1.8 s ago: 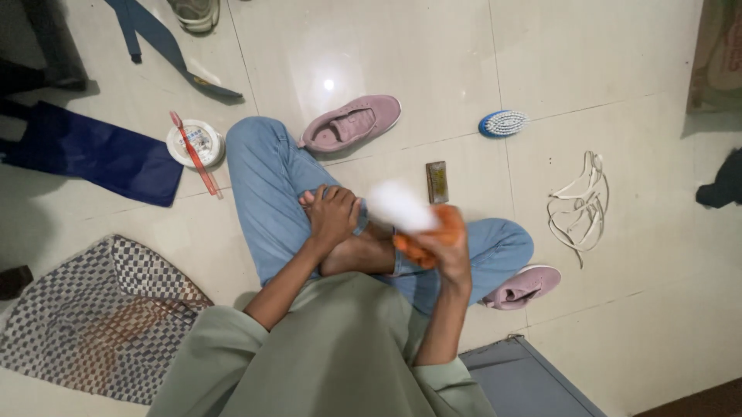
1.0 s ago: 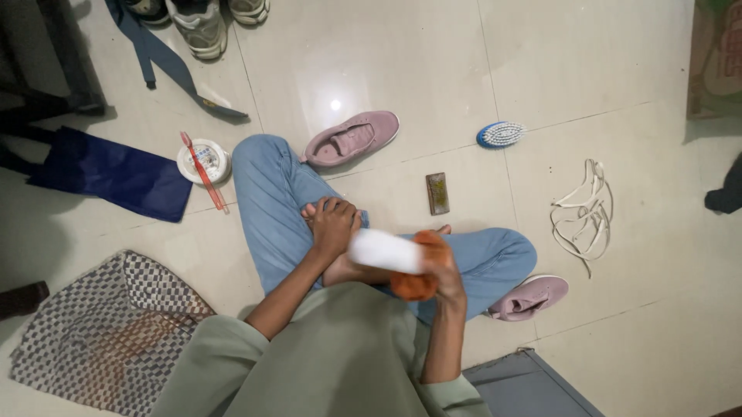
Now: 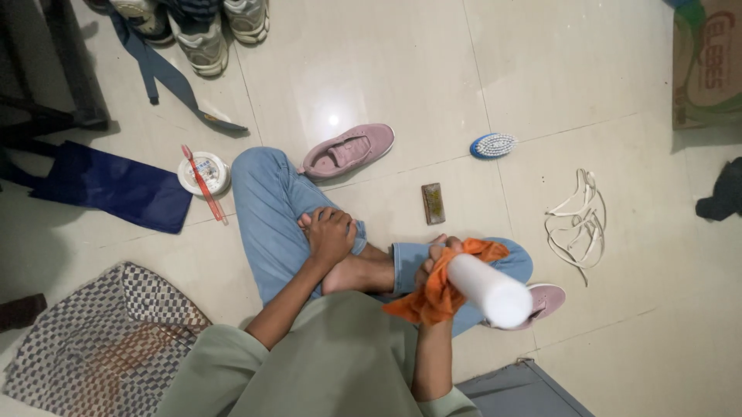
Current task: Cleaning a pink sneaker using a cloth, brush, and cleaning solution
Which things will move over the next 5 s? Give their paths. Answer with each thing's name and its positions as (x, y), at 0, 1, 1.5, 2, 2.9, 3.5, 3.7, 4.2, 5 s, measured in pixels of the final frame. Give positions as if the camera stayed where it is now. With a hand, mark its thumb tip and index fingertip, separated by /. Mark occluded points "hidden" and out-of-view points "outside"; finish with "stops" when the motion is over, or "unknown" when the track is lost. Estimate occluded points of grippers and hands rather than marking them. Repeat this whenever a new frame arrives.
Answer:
white plastic bottle: (487, 288) (494, 333) (442, 263) (405, 214) (390, 222) (376, 232) (386, 228) (372, 226) (352, 190)
black bottle cap: hidden hidden hidden hidden hidden hidden hidden (403, 221) (370, 219)
orange cloth: (439, 287) (442, 305) (421, 208) (412, 246) (424, 242) (414, 248) (419, 247) (417, 253) (415, 258)
left hand: (354, 221)/(349, 224) (351, 218)/(347, 220) (361, 223)/(351, 224) (361, 222)/(353, 219) (363, 222)/(357, 216) (360, 224)/(355, 217) (362, 224)/(357, 217) (363, 225)/(358, 218) (344, 180)/(344, 176)
right hand: (471, 264)/(460, 251) (470, 264)/(475, 275) (414, 210)/(428, 197) (430, 211)/(442, 222) (420, 219)/(427, 212) (415, 223)/(428, 223) (415, 226)/(424, 217) (415, 228)/(429, 221) (435, 233)/(428, 228)

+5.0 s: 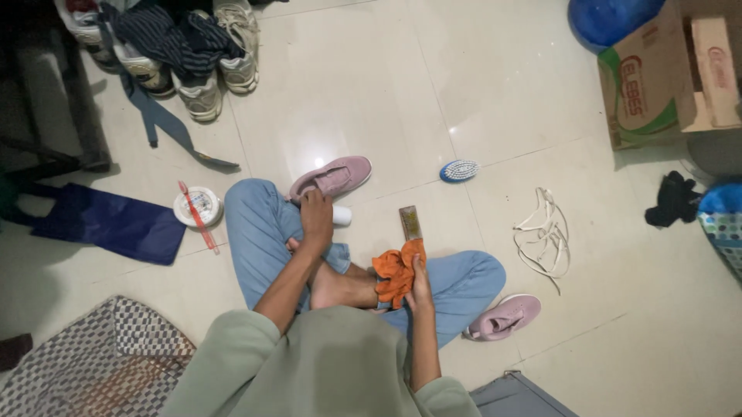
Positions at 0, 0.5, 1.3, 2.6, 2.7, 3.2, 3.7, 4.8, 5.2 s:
white plastic bottle: (336, 215) (332, 203) (297, 197) (336, 246) (372, 287) (351, 256) (357, 259) (372, 260) (374, 247)
black bottle cap: (353, 241) (326, 238) (328, 214) (368, 278) (375, 333) (312, 264) (340, 254) (355, 252) (352, 244)
orange cloth: (397, 273) (399, 274) (401, 272) (399, 274) (405, 272) (446, 242) (462, 214) stops
left hand: (328, 207)/(328, 203) (327, 211)/(347, 208) (296, 192)/(314, 194) (339, 243)/(346, 245) (373, 276)/(376, 277) (355, 274)/(326, 249) (362, 276)/(350, 242) (363, 259)/(352, 243) (363, 241)/(343, 245)
right hand: (414, 250)/(407, 248) (419, 252)/(409, 246) (418, 253)/(409, 246) (418, 251)/(408, 245) (417, 252)/(408, 246) (472, 234)/(478, 237) (359, 281)/(362, 242) (361, 275)/(372, 246) (372, 258)/(379, 235)

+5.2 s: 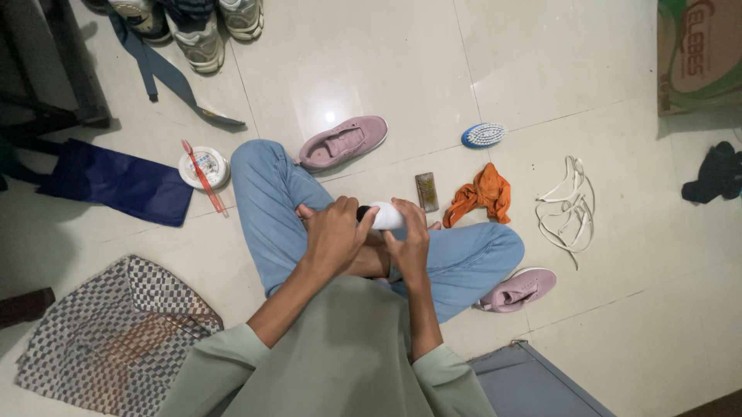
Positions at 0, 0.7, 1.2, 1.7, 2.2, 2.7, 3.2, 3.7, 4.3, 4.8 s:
white plastic bottle: (386, 215) (385, 214) (447, 194) (451, 189) (458, 185) (464, 187) (455, 188) stops
black bottle cap: (363, 213) (367, 205) (359, 196) (354, 190) stops
left hand: (376, 211)/(354, 213) (373, 209)/(367, 196) (345, 199)/(348, 192) (352, 190)/(356, 184) stops
right hand: (384, 227)/(393, 204) (380, 227)/(393, 202) (440, 202)/(457, 183) (448, 201)/(460, 182) (449, 194)/(468, 178) (457, 194)/(475, 177) (454, 201)/(466, 176) (453, 203)/(463, 177) (452, 201)/(457, 175) (450, 198)/(456, 174)

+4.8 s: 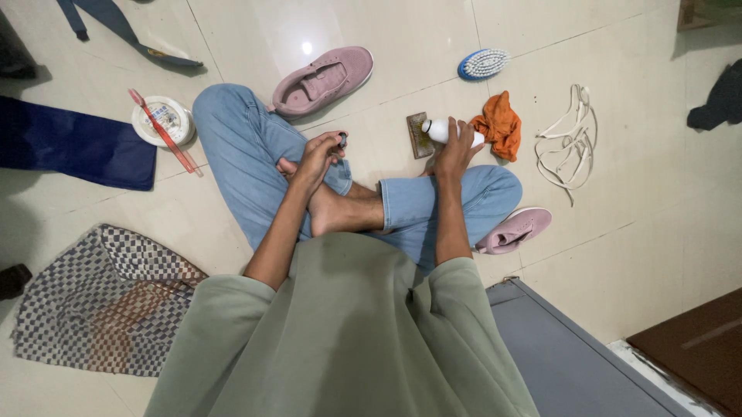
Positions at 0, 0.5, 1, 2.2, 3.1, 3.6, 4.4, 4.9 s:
white plastic bottle: (450, 133) (448, 132) (450, 130) (368, 173) (369, 212) (386, 194) (387, 60) (390, 58)
black bottle cap: (343, 139) (342, 139) (343, 140) (353, 162) (365, 181) (382, 177) (393, 47) (398, 49)
small rectangular brown brush: (420, 136) (420, 136) (420, 136) (420, 136) (420, 136) (420, 136) (422, 124) (497, 114)
left hand: (340, 137)/(346, 132) (340, 136)/(345, 132) (341, 139)/(345, 133) (361, 169)/(363, 150) (372, 185)/(381, 172) (379, 189)/(383, 164) (397, 56)/(387, 38) (418, 91)/(399, 68)
right hand: (446, 144)/(452, 117) (444, 144)/(450, 115) (441, 143)/(462, 119) (355, 183)/(363, 149) (372, 208)/(357, 186) (392, 207)/(373, 173) (418, 141)/(448, 124) (490, 135)/(517, 122)

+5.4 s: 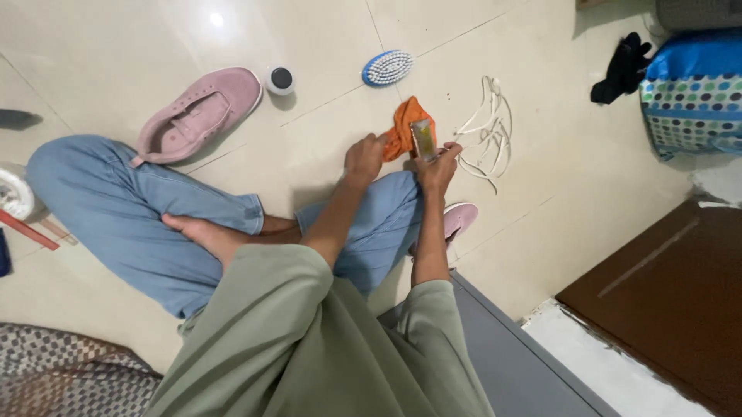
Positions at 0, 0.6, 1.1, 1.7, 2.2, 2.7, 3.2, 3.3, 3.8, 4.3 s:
orange cloth: (405, 127) (340, 131) (311, 146) (277, 149) (300, 172) (282, 173) (409, 167) (409, 167) (409, 167) (421, 157)
small rectangular brown brush: (424, 139) (358, 149) (323, 169) (323, 188) (312, 206) (338, 212) (378, 197) (377, 190) (380, 192) (464, 157)
left hand: (381, 155)/(388, 139) (327, 128)/(332, 121) (288, 127)/(305, 124) (249, 123)/(271, 117) (281, 133)/(297, 134) (253, 130)/(271, 130) (351, 153)/(353, 141) (313, 150)/(322, 146) (285, 101)/(267, 81) (392, 165)/(406, 141)
right hand: (421, 160)/(447, 145) (357, 171)/(384, 154) (324, 189)/(351, 169) (331, 205)/(370, 192) (315, 221)/(355, 204) (339, 226)/(378, 215) (378, 210)/(415, 211) (377, 206)/(412, 205) (381, 206)/(411, 211) (449, 169)/(481, 185)

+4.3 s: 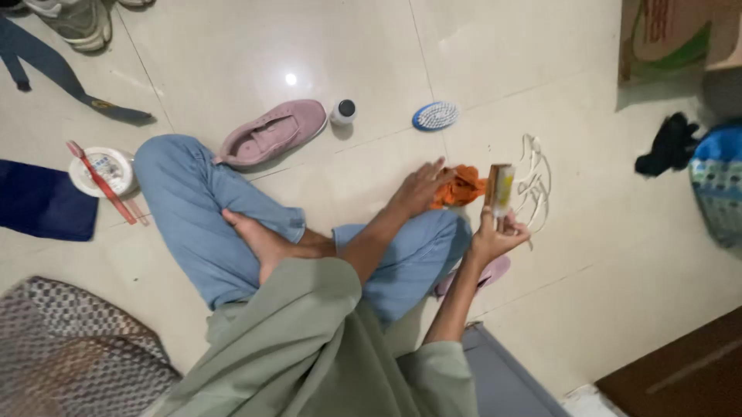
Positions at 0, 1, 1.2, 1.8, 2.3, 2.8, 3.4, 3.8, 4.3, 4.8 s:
orange cloth: (459, 186) (324, 167) (349, 172) (375, 193) (357, 197) (379, 181) (378, 196) (401, 184) (329, 222) (359, 180)
small rectangular brown brush: (501, 189) (417, 156) (404, 151) (394, 134) stops
left hand: (430, 196)/(446, 175) (342, 172)/(331, 147) (368, 185)/(364, 158) (419, 192)/(420, 200) (378, 169)/(381, 188) (370, 159)/(357, 126) (341, 178)/(363, 149) (333, 194)/(358, 180) (298, 167)/(338, 149) (308, 175)/(344, 172)
right hand: (485, 204)/(516, 223) (413, 170)/(440, 181) (403, 164)/(430, 172) (391, 155)/(419, 147) (386, 190)/(387, 186) (370, 180)/(367, 167) (381, 189)/(381, 188) (416, 177)/(414, 176) (329, 214)/(333, 200) (360, 179)/(370, 171)

